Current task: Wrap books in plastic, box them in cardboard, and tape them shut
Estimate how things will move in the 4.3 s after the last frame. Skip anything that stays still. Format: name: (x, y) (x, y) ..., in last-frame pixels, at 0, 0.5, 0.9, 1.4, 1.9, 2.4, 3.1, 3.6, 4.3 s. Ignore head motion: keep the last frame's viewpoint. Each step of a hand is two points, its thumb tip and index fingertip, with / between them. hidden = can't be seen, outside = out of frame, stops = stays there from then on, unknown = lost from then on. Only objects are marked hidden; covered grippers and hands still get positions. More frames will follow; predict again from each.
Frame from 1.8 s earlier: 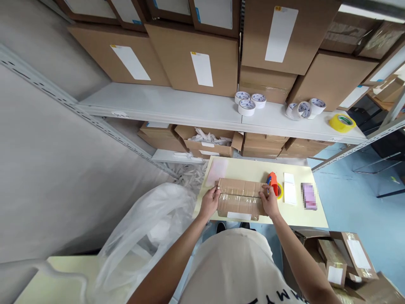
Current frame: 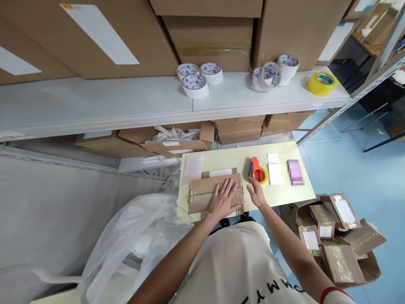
small cardboard box with white labels: (215, 194) (216, 193) (224, 194) (218, 201) (217, 205) (217, 205) (218, 202) (223, 196) (225, 189)
blue and orange tape dispenser: (257, 171) (258, 171) (265, 166) (234, 187) (228, 193) (237, 193) (230, 198) (245, 191) (269, 178)
left hand: (240, 204)/(238, 183) (224, 198)/(216, 184) (231, 199)/(223, 183) (222, 195)/(222, 184) (216, 181)/(219, 186) (196, 190)/(198, 195) (215, 201)/(199, 180) (215, 207)/(214, 176) (256, 197)/(252, 173)
right hand: (246, 184)/(246, 177) (245, 177)/(252, 166) (269, 174)/(268, 162) (241, 177)/(243, 179) (235, 182)/(238, 180) (243, 184)/(247, 183) (242, 185)/(245, 183) (254, 181)/(256, 180) (266, 179)/(267, 177)

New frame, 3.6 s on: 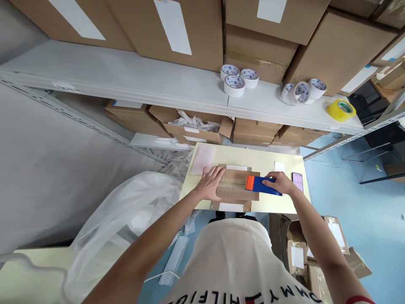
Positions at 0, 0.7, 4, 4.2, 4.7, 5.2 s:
small cardboard box with white labels: (232, 188) (234, 183) (228, 187) (229, 188) (232, 185) (240, 182)
blue and orange tape dispenser: (263, 185) (273, 184) (265, 195) stops
left hand: (220, 198)/(226, 169) (260, 198)/(260, 175) (205, 176)/(207, 173) (203, 177)/(198, 164) (218, 198)/(209, 174) (222, 197)/(214, 174)
right hand: (265, 181)/(265, 181) (273, 183)/(273, 183) (251, 188)/(257, 177) (246, 190)/(251, 177) (245, 195)/(247, 189) (243, 199)/(249, 180)

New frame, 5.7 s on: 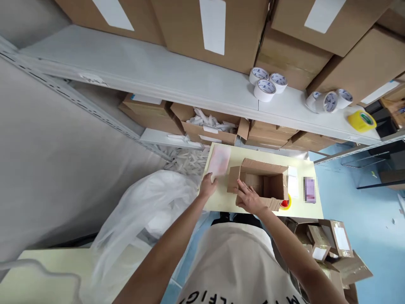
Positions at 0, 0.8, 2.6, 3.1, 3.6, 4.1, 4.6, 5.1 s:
small cardboard box with white labels: (261, 184) (260, 185) (256, 186) (259, 187) (255, 180) (257, 178) (255, 180) (253, 177)
blue and orange tape dispenser: (285, 202) (285, 202) (285, 202) (285, 202) (285, 202) (285, 202) (285, 196) (287, 187)
pink plastic-wrapped book: (219, 160) (211, 165) (258, 184) (258, 184) (258, 184) hidden hidden hidden
left hand: (216, 179)/(214, 171) (205, 174)/(204, 170) (222, 184)/(219, 176) (248, 204)/(241, 184) (236, 195)/(237, 189) (236, 184)/(230, 177) (254, 193)/(252, 173) (253, 192)/(250, 174)
right hand: (239, 204)/(231, 190) (239, 203)/(231, 191) (293, 186)/(279, 181) (282, 194)/(276, 179) (274, 201)/(269, 190) (279, 173)/(277, 164) (281, 188)/(278, 183) (287, 190)/(283, 192)

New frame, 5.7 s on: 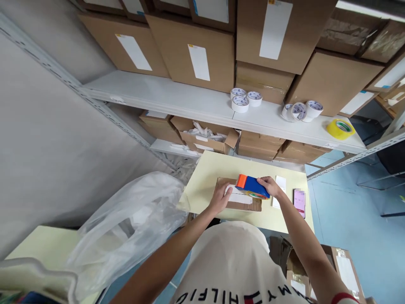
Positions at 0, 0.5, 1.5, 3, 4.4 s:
small cardboard box with white labels: (239, 196) (238, 197) (237, 196) (223, 193) (221, 193)
blue and orange tape dispenser: (252, 187) (253, 189) (262, 192) (272, 198) (261, 205)
left hand: (233, 189)/(233, 182) (240, 181)/(239, 183) (223, 196)/(216, 179) (246, 210)/(251, 189) (202, 187)/(206, 182)
right hand: (255, 179)/(263, 188) (256, 182)/(265, 189) (263, 186)/(274, 194) (267, 194)/(275, 201) (236, 200)/(243, 190)

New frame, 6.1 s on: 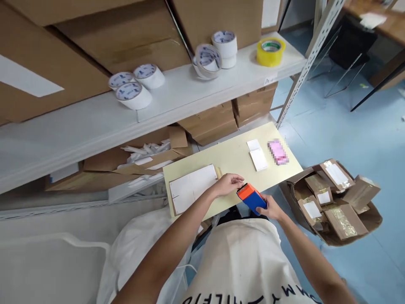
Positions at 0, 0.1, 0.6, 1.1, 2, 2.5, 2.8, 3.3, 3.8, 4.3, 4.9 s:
small cardboard box with white labels: (194, 188) (194, 188) (210, 187) (204, 188) (194, 193) (202, 191) (205, 190) (205, 192) (206, 191) (197, 185) (196, 184)
blue and orange tape dispenser: (252, 198) (253, 197) (246, 198) (238, 211) (234, 214) (233, 180) (230, 178) (234, 183) (237, 224) (233, 173) (236, 207)
left hand: (244, 184)/(244, 183) (246, 183)/(244, 185) (229, 177)/(225, 180) (222, 179)/(219, 185) (201, 211)/(213, 198) (211, 175)/(207, 168) (211, 171)/(207, 165) (211, 169)/(207, 167) (206, 168)/(202, 164) (214, 167)/(207, 165) (214, 164)/(206, 167)
right hand: (256, 210)/(256, 206) (257, 209)/(256, 206) (247, 197)/(242, 206) (235, 211)/(232, 218) (232, 213)/(230, 219) (233, 172)/(228, 179) (231, 167)/(231, 170) (240, 189)/(235, 174) (244, 232)/(243, 210) (239, 174)/(231, 166) (242, 214)/(239, 194)

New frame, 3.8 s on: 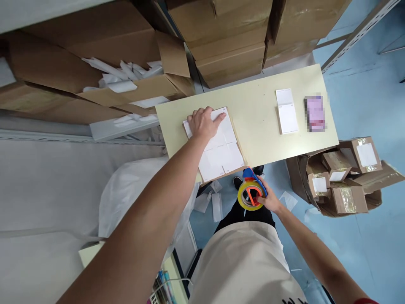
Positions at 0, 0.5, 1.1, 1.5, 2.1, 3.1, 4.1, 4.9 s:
small cardboard box with white labels: (216, 145) (206, 135) (206, 134) (210, 135) (210, 132) (200, 127) (205, 129) (205, 129)
blue and orange tape dispenser: (252, 189) (254, 130) (254, 172) (246, 124) (254, 137) hidden (247, 170) (230, 87)
left hand: (219, 114)/(211, 109) (230, 115)/(219, 111) (231, 110)/(217, 114) (218, 114)/(206, 97) (223, 110)/(216, 93) (228, 126)/(213, 102) (215, 183)/(210, 167) (211, 86)/(193, 63)
right hand: (257, 198)/(256, 174) (262, 133)/(251, 120) (258, 180)/(256, 157) (249, 127)/(247, 114) (260, 145)/(251, 129) unknown

